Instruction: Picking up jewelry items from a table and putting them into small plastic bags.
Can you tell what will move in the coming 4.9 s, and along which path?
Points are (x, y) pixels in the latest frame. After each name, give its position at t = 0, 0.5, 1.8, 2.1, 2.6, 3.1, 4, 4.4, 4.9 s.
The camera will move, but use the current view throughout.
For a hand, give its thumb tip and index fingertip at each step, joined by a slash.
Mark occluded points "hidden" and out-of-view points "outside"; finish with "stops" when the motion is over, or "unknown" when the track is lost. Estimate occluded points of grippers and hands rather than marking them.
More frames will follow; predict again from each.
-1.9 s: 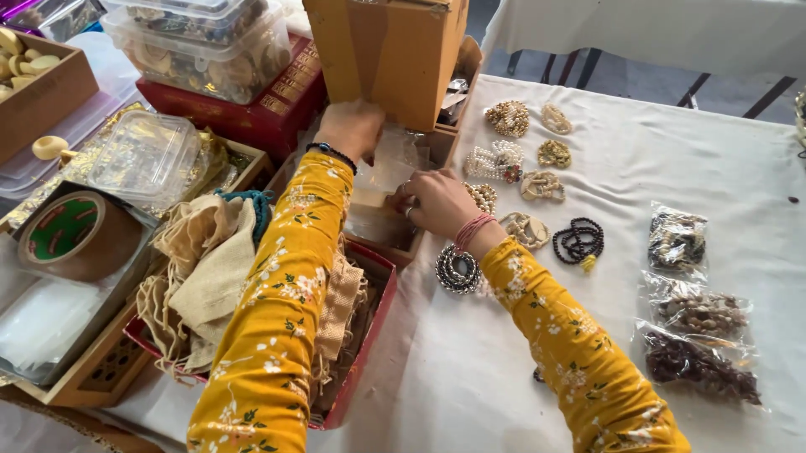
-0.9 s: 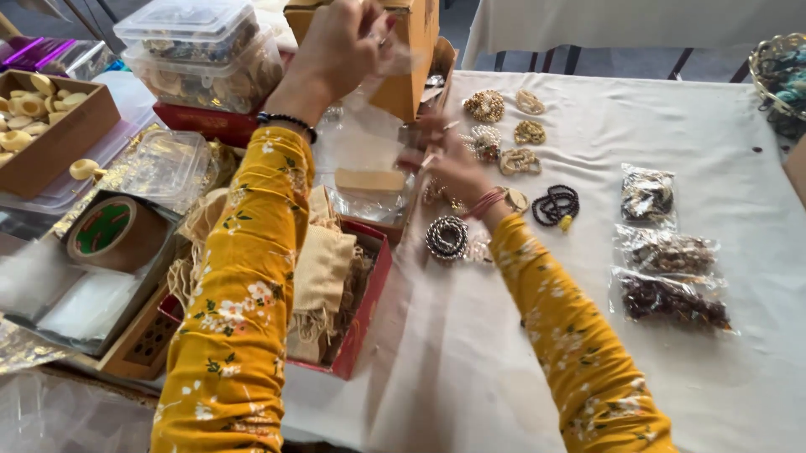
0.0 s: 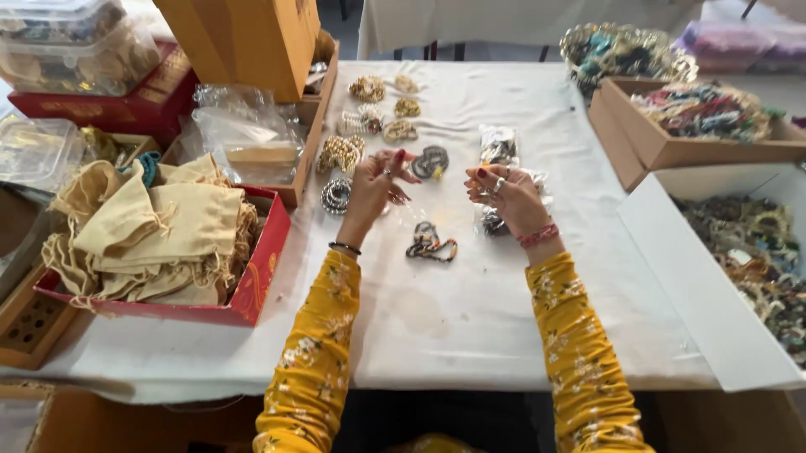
larger clear plastic bag: (438, 182) (442, 189) (451, 189) (442, 179) (437, 173) (459, 185) (415, 178) (413, 192) (427, 200)
bunch of white pearl bracelets: (360, 122) (360, 122) (360, 122) (360, 122) (360, 122) (360, 122) (377, 121) (405, 110) (480, 131)
left hand: (398, 155)/(413, 160) (394, 152)/(409, 165) (436, 193)/(425, 199) (453, 200)/(436, 207) (442, 190)/(438, 195) (472, 234)/(458, 177) (444, 195)/(394, 157) (443, 201)/(387, 163) (451, 209)/(405, 162)
right hand: (485, 171)/(472, 174) (485, 178)/(474, 178) (472, 179)/(486, 176) (466, 191)/(465, 185) (458, 192)/(461, 183) (479, 187)/(443, 168) (380, 134)/(374, 100) (406, 111)/(409, 93) (469, 132)/(492, 103)

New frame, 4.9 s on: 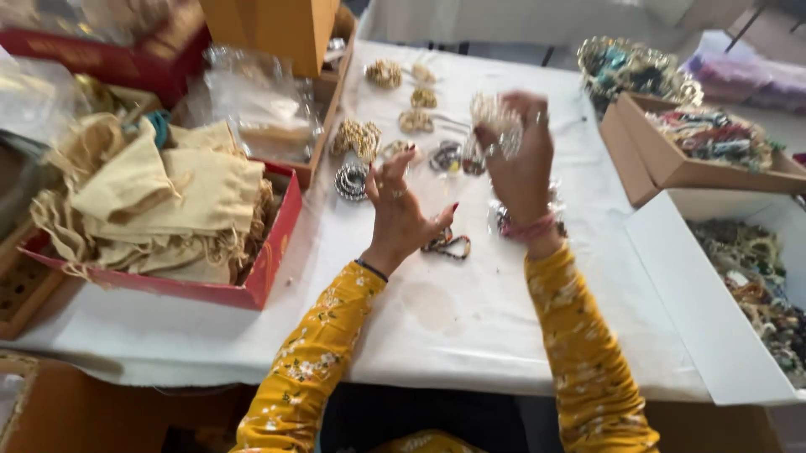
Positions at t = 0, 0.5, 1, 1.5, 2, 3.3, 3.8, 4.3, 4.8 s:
larger clear plastic bag: (428, 195) (435, 202) (427, 231) (416, 241) (418, 245) (428, 250) (432, 242) (435, 196) (440, 196)
bunch of white pearl bracelets: (492, 130) (482, 170) (475, 182) (459, 202) (451, 213) (438, 235) (435, 239) (435, 202) (442, 203)
left hand: (452, 207)/(410, 154) (458, 219)/(428, 155) (455, 217)/(423, 154) (410, 192)/(412, 190) (423, 195)/(423, 190) (424, 207)/(430, 225) (431, 214)/(446, 211) (415, 183)/(434, 174) (422, 184)/(437, 179)
right hand: (479, 128)/(506, 101) (476, 163)/(499, 157) (472, 170)/(494, 166) (454, 198)/(460, 182) (452, 198)/(455, 179) (457, 218)/(444, 200) (470, 210)/(456, 192) (467, 191)/(463, 186) (485, 175)/(471, 167)

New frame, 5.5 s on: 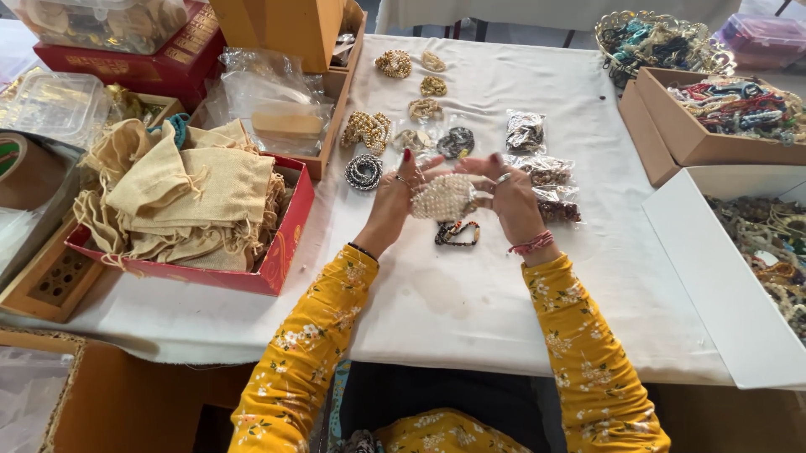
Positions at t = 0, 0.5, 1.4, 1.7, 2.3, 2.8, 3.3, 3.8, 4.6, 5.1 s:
larger clear plastic bag: (446, 189) (455, 172) (452, 189) (455, 203) (450, 197) (458, 182) (527, 147) (597, 195) (594, 201) (594, 201)
bunch of white pearl bracelets: (445, 198) (458, 174) (451, 198) (455, 207) (450, 198) (460, 182) (528, 147) (598, 197) stops
dark multicolored bead bracelets: (456, 233) (456, 233) (456, 233) (456, 233) (456, 233) (456, 233) (456, 233) (456, 233) (450, 214) (459, 213)
left hand: (408, 154)/(441, 162) (434, 178)/(446, 161) (427, 171)/(436, 171) (416, 186)/(418, 140) (450, 212)/(446, 175) (446, 198)/(435, 186) (454, 203)/(457, 211) (427, 181)/(429, 179) (393, 169)/(392, 158) (401, 173)/(395, 154)
right hand: (501, 158)/(468, 166) (501, 161)/(485, 162) (493, 170)/(484, 174) (492, 183)/(503, 161) (468, 206)/(466, 190) (485, 193)/(480, 171) (566, 146)/(564, 116) (610, 181)/(622, 168) (462, 221)/(442, 211) (463, 208)/(462, 200)

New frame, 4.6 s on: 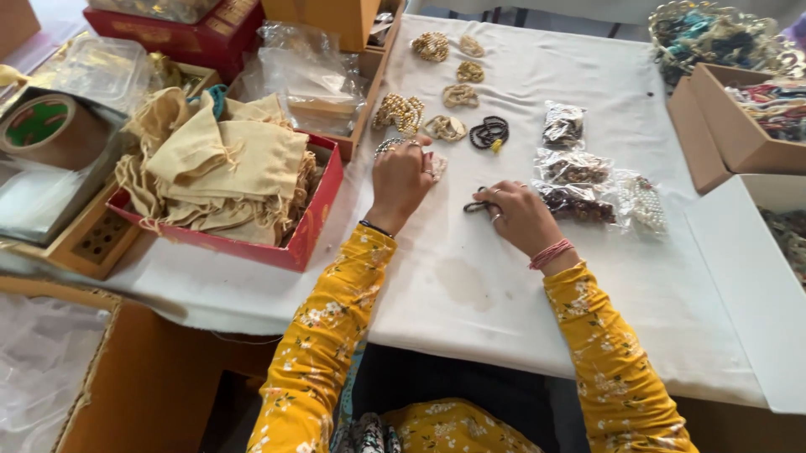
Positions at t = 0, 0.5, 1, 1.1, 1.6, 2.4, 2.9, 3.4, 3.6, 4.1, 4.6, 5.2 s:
small clear plastic bag: hidden hidden hidden hidden outside (502, 196) (497, 183) (523, 191) (509, 197) (517, 180) (506, 188) (500, 190)
dark multicolored bead bracelets: (485, 204) (495, 204) (504, 215) (503, 216) (493, 211) (508, 209) stops
left hand: (428, 154)/(427, 143) (436, 159)/(431, 139) outside outside outside (492, 170)/(500, 148) (483, 172)/(480, 167) (440, 135)/(432, 167) (483, 168)/(466, 156) (509, 183)/(488, 178) (499, 176)/(489, 180) (498, 183)/(486, 185)
right hand: (494, 212)/(474, 200) (496, 199)/(495, 191) (494, 211)/(501, 202) (498, 213)/(503, 199) (498, 206)/(503, 192) (533, 182)/(510, 170) (512, 181)/(517, 178) (531, 175)/(531, 155) (526, 184)/(527, 158) (531, 182)/(507, 140) (514, 182)/(510, 149) (506, 185)/(508, 178)

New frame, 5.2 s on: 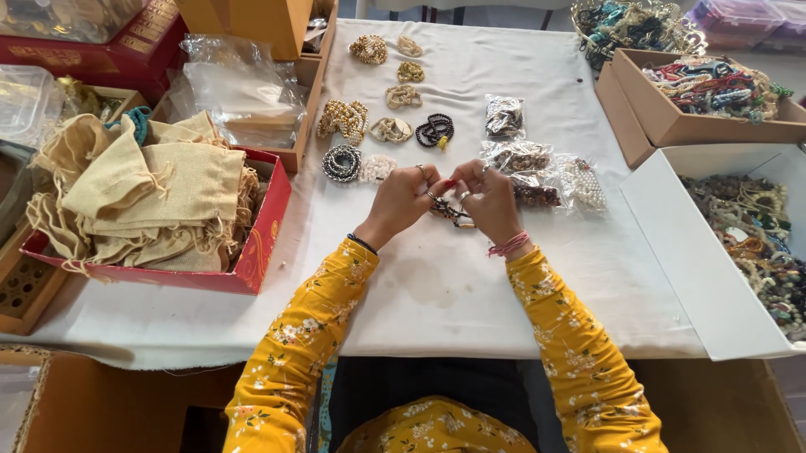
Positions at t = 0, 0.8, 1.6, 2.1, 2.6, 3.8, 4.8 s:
small clear plastic bag: (451, 191) (439, 188) (421, 183) (417, 180) (437, 192) (444, 191) (439, 200)
dark multicolored bead bracelets: (452, 211) (452, 211) (452, 211) (449, 207) (492, 170) (448, 189) (438, 201)
left hand: (447, 184)/(436, 187) (441, 179)/(428, 189) (441, 196)/(433, 149) (438, 192)/(422, 145) (458, 209)/(440, 165) (462, 208)/(445, 165) (445, 178)/(446, 181)
right hand: (456, 185)/(457, 178) (452, 199)/(440, 185) (473, 186)/(454, 169) (453, 216)/(449, 200) (487, 166)/(487, 155) (460, 186)/(458, 173) (456, 197)/(451, 192)

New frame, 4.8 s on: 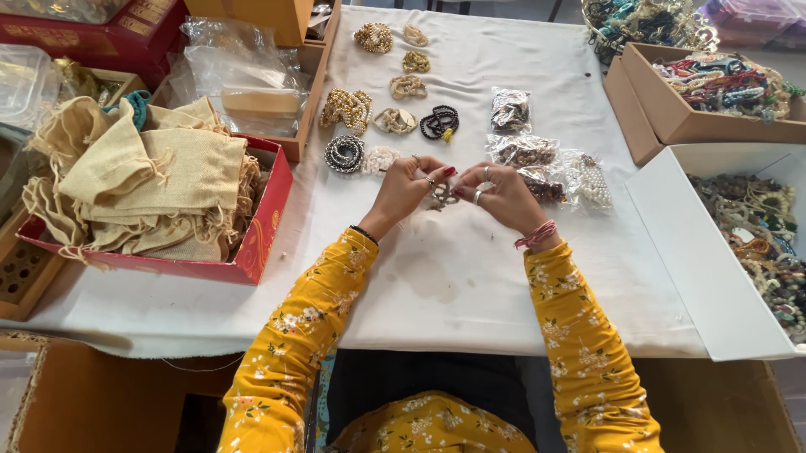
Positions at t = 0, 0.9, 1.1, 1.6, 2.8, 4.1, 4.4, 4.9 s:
small clear plastic bag: (442, 193) (459, 176) (456, 178) (535, 147) (523, 193) (525, 155) (511, 157) (511, 155)
dark multicolored bead bracelets: (442, 194) (459, 180) (455, 181) (535, 147) (527, 198) (524, 160) (508, 160) (508, 158)
packet of dark maroon beads: (542, 190) (542, 190) (542, 190) (542, 190) (524, 152) (523, 118) stops
packet of brown mixed beads: (523, 152) (523, 152) (523, 152) (523, 152) (516, 137) (517, 93) stops
packet of black and white beads: (510, 109) (510, 109) (510, 109) (510, 109) (506, 105) (502, 60) stops
left hand: (449, 171)/(450, 173) (449, 163)/(449, 155) (447, 163)/(444, 162) (429, 168)/(421, 166) (375, 170)/(367, 167) (377, 169)/(372, 165) (378, 168)/(373, 166) (377, 160)/(370, 153)
right hand: (459, 190)/(455, 185) (478, 163)/(479, 154) (469, 171)/(467, 162) (563, 138)/(559, 128) (525, 171)/(523, 142) (535, 145)/(544, 133) (520, 145)/(528, 134) (465, 154)/(474, 142)

